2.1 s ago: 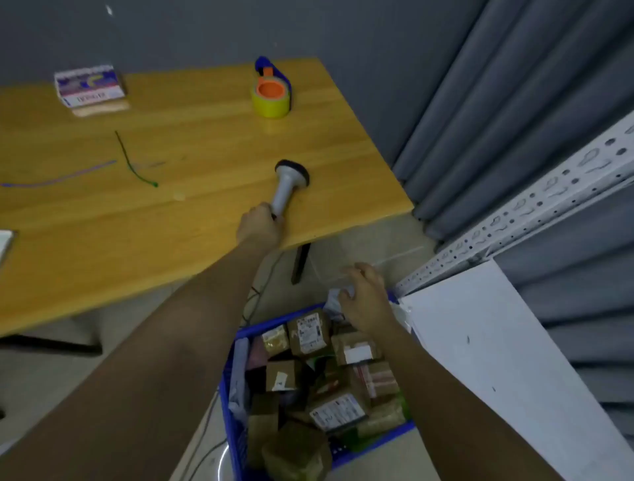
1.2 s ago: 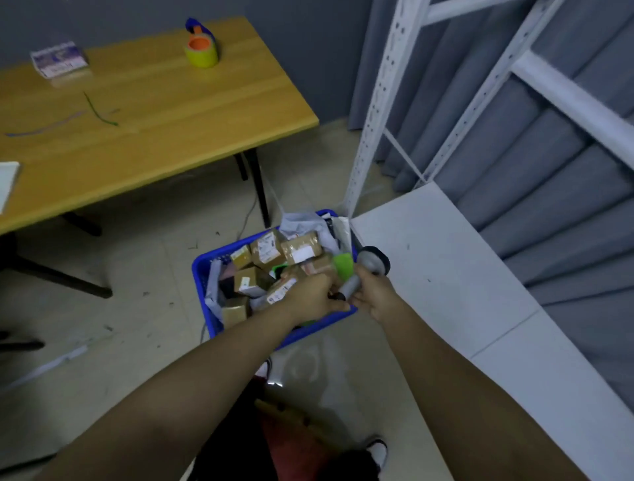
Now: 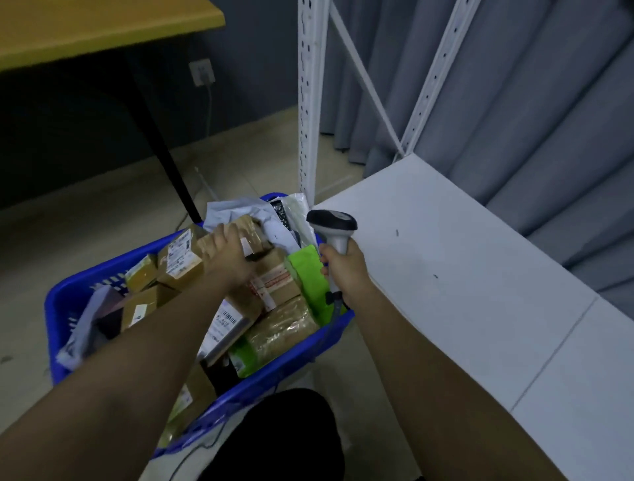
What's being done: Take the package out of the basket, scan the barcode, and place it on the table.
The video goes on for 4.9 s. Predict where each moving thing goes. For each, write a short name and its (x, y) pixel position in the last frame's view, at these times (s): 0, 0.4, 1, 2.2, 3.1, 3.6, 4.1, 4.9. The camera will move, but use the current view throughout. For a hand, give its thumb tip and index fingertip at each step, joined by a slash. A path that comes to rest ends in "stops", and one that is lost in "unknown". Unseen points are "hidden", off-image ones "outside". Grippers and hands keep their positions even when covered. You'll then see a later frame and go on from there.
gray and black barcode scanner: (334, 243) (323, 258) (336, 258) (523, 271) (479, 264) (475, 269) (484, 266) (447, 214)
small cardboard box with 010 label: (244, 236) (243, 233) (244, 235) (446, 235) (388, 230) (379, 230) (388, 226) (424, 171)
left hand: (262, 258)/(232, 223) (255, 260)/(227, 219) (259, 259)/(233, 212) (434, 239)/(392, 208) (390, 252)/(359, 228) (382, 249)/(353, 228) (387, 237)/(353, 228) (414, 166)/(404, 174)
right hand: (322, 248)/(325, 247) (313, 261)/(317, 261) (325, 262)/(327, 262) (506, 258)/(517, 249) (464, 259)/(466, 265) (456, 263)/(463, 280) (468, 257)/(468, 267) (438, 209)/(437, 212)

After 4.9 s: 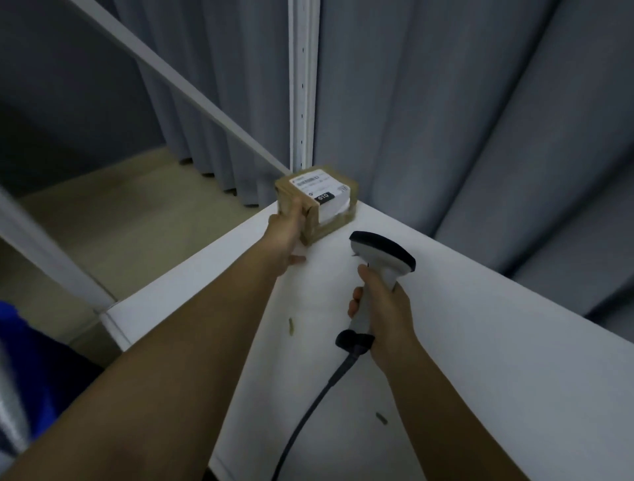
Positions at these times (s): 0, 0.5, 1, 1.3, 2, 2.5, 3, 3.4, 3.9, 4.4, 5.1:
gray and black barcode scanner: (376, 276) (328, 353) hidden outside outside outside outside hidden hidden hidden outside
left hand: (297, 195)/(291, 213) (220, 323)/(217, 301) outside outside outside unknown
right hand: (355, 269)/(357, 275) (294, 354)/(302, 356) unknown

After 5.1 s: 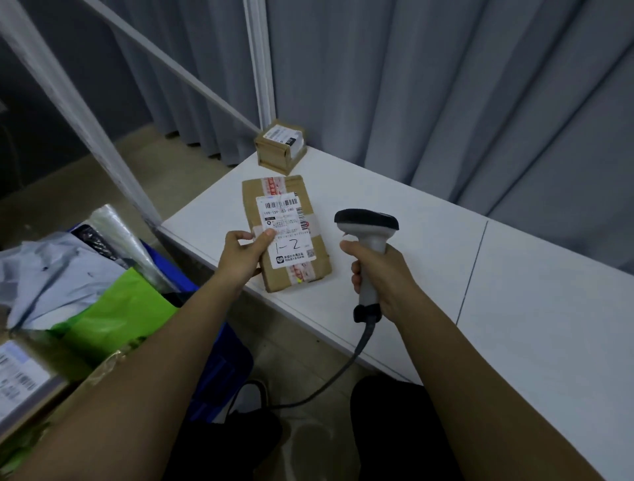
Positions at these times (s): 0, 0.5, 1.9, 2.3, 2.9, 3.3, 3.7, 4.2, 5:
gray and black barcode scanner: (369, 246) (374, 245) (238, 267) (230, 267) (276, 241) (426, 208) (469, 197) (418, 257) (375, 272)
cardboard box with red-and-white printed tape: (285, 231) (316, 233) (310, 173) stops
flat green mailer bag: (117, 317) (117, 317) (138, 322) (142, 323) (57, 287) (300, 211) (366, 245) (368, 298) (341, 303)
left hand: (269, 233)/(254, 235) (309, 279)/(313, 252) (131, 311)/(107, 285) (128, 291)/(122, 275) (134, 201)/(149, 182) (297, 147)/(319, 127) (352, 138)/(360, 125) (366, 213)/(368, 207) (289, 304)/(262, 285)
right hand: (340, 244)/(349, 253) (350, 244)/(357, 253) (217, 277)/(225, 280) (210, 280)/(219, 280) (252, 229)/(254, 232) (375, 207)/(406, 206) (411, 205)/(468, 194) (393, 257)/(401, 260) (361, 278)/(368, 281)

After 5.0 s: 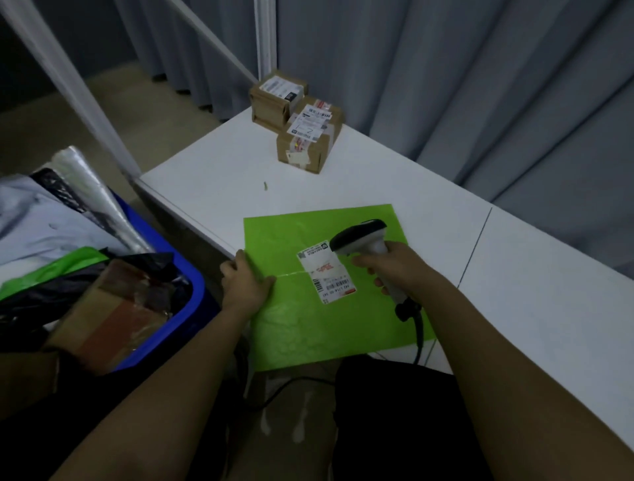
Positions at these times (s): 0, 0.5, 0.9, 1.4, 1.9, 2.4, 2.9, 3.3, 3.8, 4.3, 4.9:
gray and black barcode scanner: (371, 253) (382, 269) (387, 267) (388, 260) (391, 258) (287, 254) (322, 232) (557, 282) outside (629, 320) (245, 212)
flat green mailer bag: (332, 286) (325, 272) (333, 268) (335, 271) (335, 271) (335, 271) (402, 268) outside outside outside hidden
left hand: (274, 277)/(245, 255) (263, 234)/(252, 189) (277, 283)/(270, 254) (272, 281)/(270, 256) (289, 271)/(282, 249) (304, 256)/(308, 255) (329, 250)/(327, 239) (560, 298)/(549, 281) outside/(633, 336) outside/(621, 321) (231, 262)/(265, 202)
right hand: (354, 258)/(362, 261) (369, 280)/(378, 283) (365, 270)/(378, 279) (363, 268)/(377, 274) (366, 262)/(379, 270) (301, 288)/(280, 267) (347, 308)/(353, 275) (556, 377)/(574, 356) outside (611, 359)/(613, 335) (228, 245)/(238, 209)

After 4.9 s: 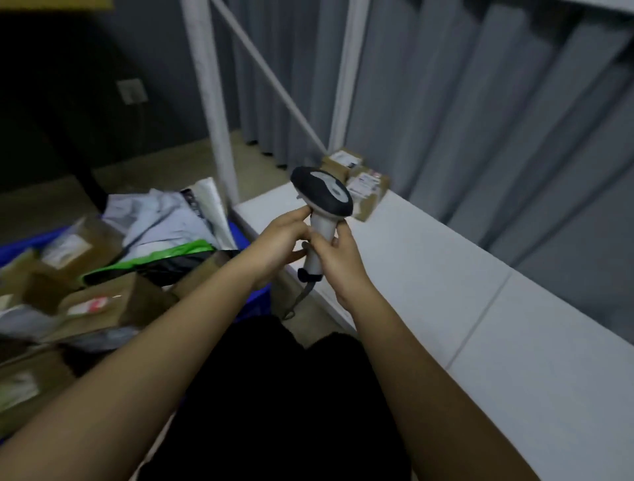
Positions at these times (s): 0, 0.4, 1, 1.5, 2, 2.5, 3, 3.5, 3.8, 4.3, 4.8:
gray and black barcode scanner: (321, 213) (228, 245) (243, 245) (244, 248) (306, 223) (358, 226) (348, 248) (356, 244) (358, 243) (390, 258) (410, 252)
cardboard box wrapped in glossy reddish tape: (203, 275) (200, 283) (209, 285) (209, 269) (250, 228) (293, 213) (267, 209) (269, 209) (272, 210) (335, 256) (354, 251)
left hand: (312, 234)/(333, 208) (193, 272)/(192, 260) (212, 265)/(200, 264) (191, 274)/(183, 256) (239, 203)/(231, 211) (280, 216)/(254, 201) (262, 222)/(235, 197) (265, 223)/(237, 198) (266, 223)/(237, 204) (325, 248)/(316, 247) (356, 271)/(367, 246)
right hand: (308, 230)/(314, 214) (224, 257)/(225, 248) (236, 255)/(237, 254) (226, 246)/(233, 244) (282, 222)/(294, 222) (343, 223)/(346, 221) (329, 256)/(342, 262) (336, 251)/(348, 261) (337, 247)/(346, 256) (372, 250)/(378, 259) (396, 245)/(400, 254)

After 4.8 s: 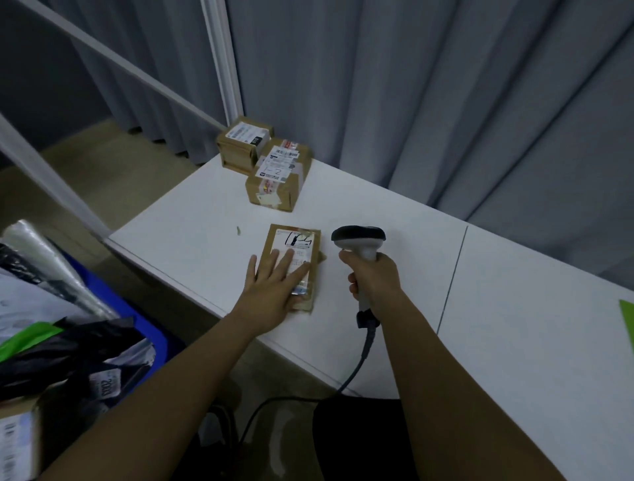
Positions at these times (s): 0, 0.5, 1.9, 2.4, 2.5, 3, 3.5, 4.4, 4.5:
gray and black barcode scanner: (363, 258) (382, 235) (282, 231) (139, 320) (133, 324) (128, 318) (185, 267) (332, 233) (334, 227)
cardboard box wrapped in glossy reddish tape: (292, 264) (323, 201) (318, 176) stops
cardboard box with large label marked 1-2: (20, 441) (20, 441) (20, 441) (42, 413) (41, 411) (71, 388) (103, 265) (265, 222) (266, 233)
left hand: (299, 292)/(306, 255) (322, 217)/(333, 192) (235, 247)/(235, 235) outside outside outside outside (224, 253)/(192, 243) (211, 252)/(203, 261)
right hand: (342, 252)/(350, 263) (364, 227)/(368, 235) (258, 234)/(265, 241) (126, 342)/(138, 337) (124, 345)/(135, 341) (123, 338)/(130, 336) (142, 278)/(168, 266) (280, 221)/(305, 207) (279, 226)/(305, 209)

